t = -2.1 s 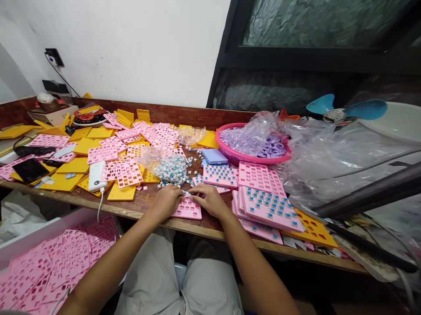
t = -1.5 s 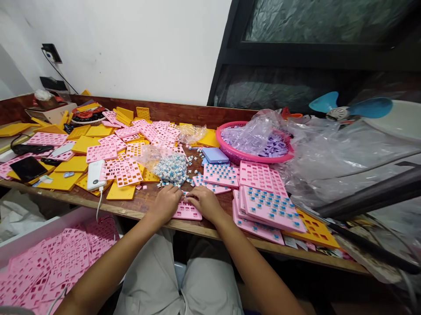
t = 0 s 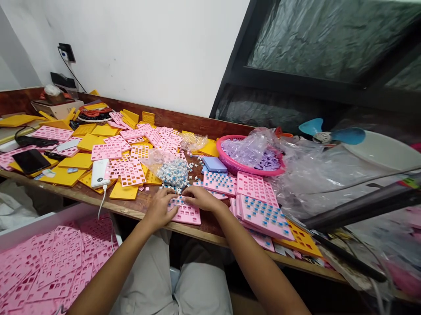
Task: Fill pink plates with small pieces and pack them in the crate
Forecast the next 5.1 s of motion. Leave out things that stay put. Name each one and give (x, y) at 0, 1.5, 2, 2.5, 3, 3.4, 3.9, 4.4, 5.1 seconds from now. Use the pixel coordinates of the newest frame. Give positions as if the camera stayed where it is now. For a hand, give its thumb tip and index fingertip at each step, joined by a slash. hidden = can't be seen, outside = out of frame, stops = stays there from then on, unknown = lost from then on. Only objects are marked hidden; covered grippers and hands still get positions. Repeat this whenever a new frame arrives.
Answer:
left hand: (179, 204)/(181, 197) (180, 206)/(174, 193) (179, 205)/(175, 195) (177, 207)/(172, 196) (178, 208)/(172, 197) (178, 209)/(172, 197) (179, 209)/(172, 197) (179, 207)/(172, 196) (173, 202)/(171, 192)
right hand: (183, 199)/(182, 197) (180, 208)/(182, 205) (179, 211)/(180, 203) (184, 211)/(182, 208) (184, 211)/(184, 209) (182, 209)/(184, 207) (182, 208)/(184, 207) (186, 211)/(190, 210) (296, 204)/(303, 209)

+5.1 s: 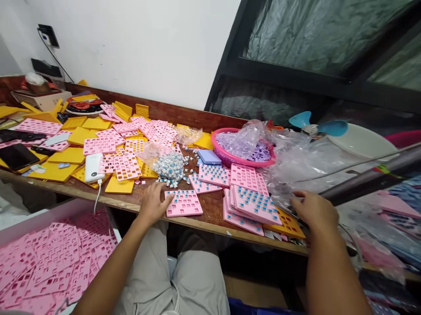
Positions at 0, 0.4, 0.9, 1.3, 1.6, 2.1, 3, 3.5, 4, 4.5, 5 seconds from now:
pink plate with square holes and blue keys: (183, 203) (182, 202) (182, 202) (182, 202) (182, 202) (181, 202) (179, 197) (177, 195) (181, 199) stops
left hand: (170, 194)/(168, 185) (174, 185)/(174, 188) (169, 185)/(169, 185) (163, 184)/(162, 184) (161, 187)/(161, 189) (170, 206)/(175, 205) (171, 198)/(175, 197) (171, 198)/(175, 197) (169, 199)/(171, 197) (159, 188)/(161, 188) (179, 196)/(176, 195)
right hand: (285, 192)/(291, 196) (180, 186)/(180, 187) (173, 188)/(174, 186) (175, 183)/(175, 183) (187, 191)/(184, 190) (183, 199)/(178, 199) (182, 196)/(180, 195) (178, 199)/(172, 191) (186, 177)/(186, 179) (186, 182)/(186, 181) (187, 193)/(186, 191)

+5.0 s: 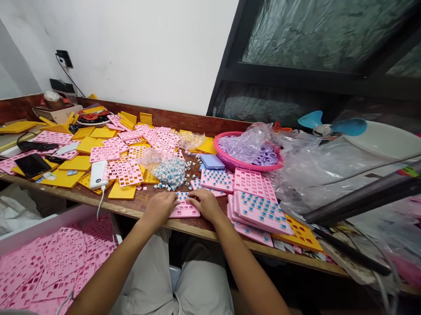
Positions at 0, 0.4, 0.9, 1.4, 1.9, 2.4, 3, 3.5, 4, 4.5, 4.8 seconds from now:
left hand: (179, 202)/(176, 200) (184, 203)/(181, 202) (179, 201)/(177, 200) (184, 214)/(182, 206) (157, 193)/(161, 187) (156, 193)/(158, 191) (183, 206)/(182, 205) (183, 207)/(182, 205) (181, 205)/(182, 203) (182, 203)/(177, 201) (181, 204)/(178, 202)
right hand: (188, 198)/(187, 197) (190, 198)/(187, 198) (189, 197)/(189, 199) (187, 200)/(184, 198) (196, 188)/(191, 184) (192, 188)/(192, 189) (191, 190)/(191, 192) (192, 200)/(191, 201) (190, 200)/(190, 202) stops

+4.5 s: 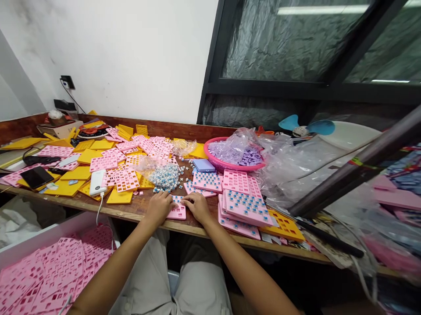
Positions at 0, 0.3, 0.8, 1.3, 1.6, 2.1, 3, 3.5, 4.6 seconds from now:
left hand: (175, 204)/(171, 203) (174, 205)/(171, 203) (169, 209)/(170, 200) (156, 191)/(158, 192) (154, 194)/(155, 193) (158, 213)/(157, 213) (156, 212)/(158, 214) (160, 192)/(163, 194) (168, 213)/(163, 214)
right hand: (182, 199)/(182, 201) (181, 199)/(181, 202) (181, 191)/(180, 192) (179, 187)/(177, 188) (173, 206)/(174, 207) (177, 205)/(174, 206) (176, 205)/(176, 209) (170, 192)/(168, 192) (168, 212)/(165, 213)

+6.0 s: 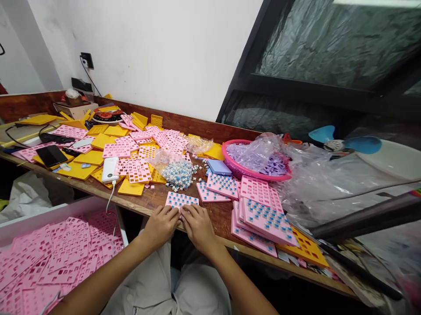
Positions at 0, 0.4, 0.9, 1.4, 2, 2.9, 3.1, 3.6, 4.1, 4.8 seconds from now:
left hand: (178, 220)/(182, 216) (168, 185)/(170, 186) (168, 186)/(169, 186) (180, 198)/(184, 197) (188, 211)/(192, 209) (189, 213)/(189, 213) (188, 213)/(188, 214) (188, 220)/(192, 216) (173, 188)/(175, 189) (187, 210)/(189, 209)
right hand: (184, 218)/(178, 210) (181, 191)/(180, 192) (173, 190)/(175, 189) (199, 204)/(195, 202) (198, 215)/(198, 213) (198, 215)/(194, 213) (198, 218)/(194, 215) (180, 187)/(180, 188) (188, 192)/(188, 190) (194, 222)/(189, 220)

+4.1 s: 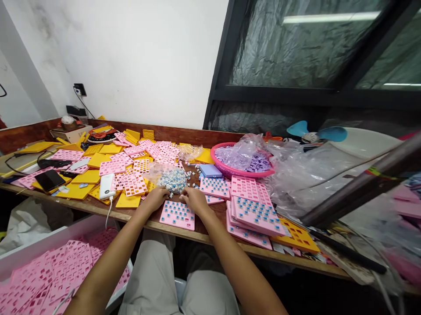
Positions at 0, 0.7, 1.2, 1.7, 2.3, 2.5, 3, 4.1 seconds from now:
pink plate with square holes and blue keys: (178, 214) (179, 214) (179, 214) (179, 214) (179, 215) (180, 216) (182, 212) (207, 192)
left hand: (169, 195)/(171, 197) (182, 215)/(184, 213) (188, 218)/(189, 220) (188, 221)/(188, 221) (177, 227)/(176, 205) (185, 228)/(185, 204) (188, 225)/(186, 200) (206, 205)/(204, 182)
right hand: (183, 198)/(183, 196) (190, 225)/(186, 224) (191, 224)/(189, 225) (191, 232)/(187, 226) (181, 242)/(186, 214) (181, 241)/(187, 213) (194, 233)/(201, 211) (260, 231)/(270, 214)

